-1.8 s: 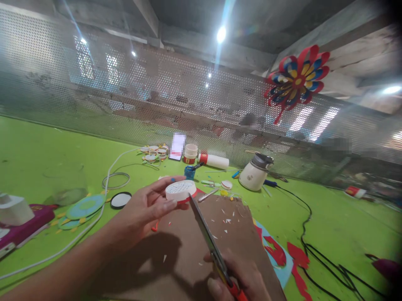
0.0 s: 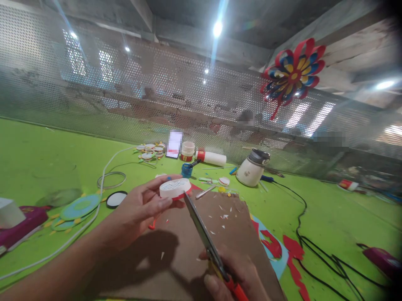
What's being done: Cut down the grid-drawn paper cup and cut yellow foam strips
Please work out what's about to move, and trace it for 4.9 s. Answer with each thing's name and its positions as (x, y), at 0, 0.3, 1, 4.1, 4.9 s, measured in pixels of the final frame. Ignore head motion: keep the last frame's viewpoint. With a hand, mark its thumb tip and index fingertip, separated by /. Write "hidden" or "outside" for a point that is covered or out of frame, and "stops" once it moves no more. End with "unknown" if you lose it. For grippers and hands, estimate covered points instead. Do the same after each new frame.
grid-drawn white and red paper cup base: (175, 189) (175, 188) (171, 204) (166, 206) (160, 195)
left hand: (173, 199)/(183, 179) (173, 200)/(183, 179) (166, 233)/(176, 178) (156, 223)/(181, 188) (155, 213)/(171, 179)

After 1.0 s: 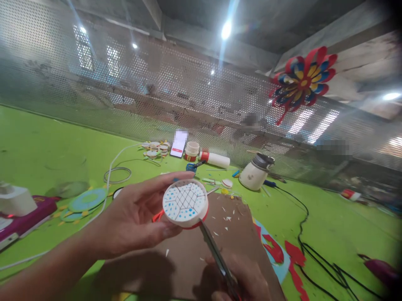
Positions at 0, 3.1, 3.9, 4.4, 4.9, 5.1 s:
grid-drawn white and red paper cup base: (185, 203) (178, 205) (172, 193) (183, 195) (184, 200) (183, 199)
large red-handled scissors: (222, 268) hidden hidden (216, 257) stops
left hand: (179, 231)/(191, 178) (169, 221)/(193, 188) (167, 211)/(182, 178) (179, 217)/(188, 182) (184, 221)/(191, 187) (184, 220)/(191, 187)

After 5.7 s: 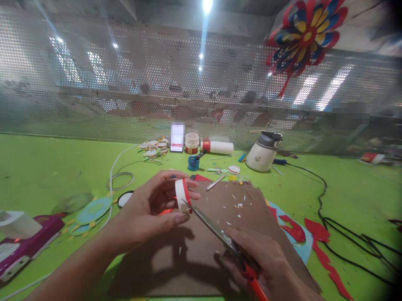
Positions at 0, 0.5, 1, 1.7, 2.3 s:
grid-drawn white and red paper cup base: (183, 196) (184, 197) (184, 196) (181, 194) (176, 184)
large red-handled scissors: (231, 245) (231, 247) (231, 249) (229, 235) (235, 233)
left hand: (186, 218)/(187, 181) (187, 218)/(187, 183) (188, 217)/(189, 183) (185, 211)/(183, 181) (181, 195)/(179, 168)
right hand: (225, 260)/(219, 252) (228, 257)/(221, 251) (231, 260)/(220, 250) (229, 245)/(227, 247) (230, 242)/(228, 245)

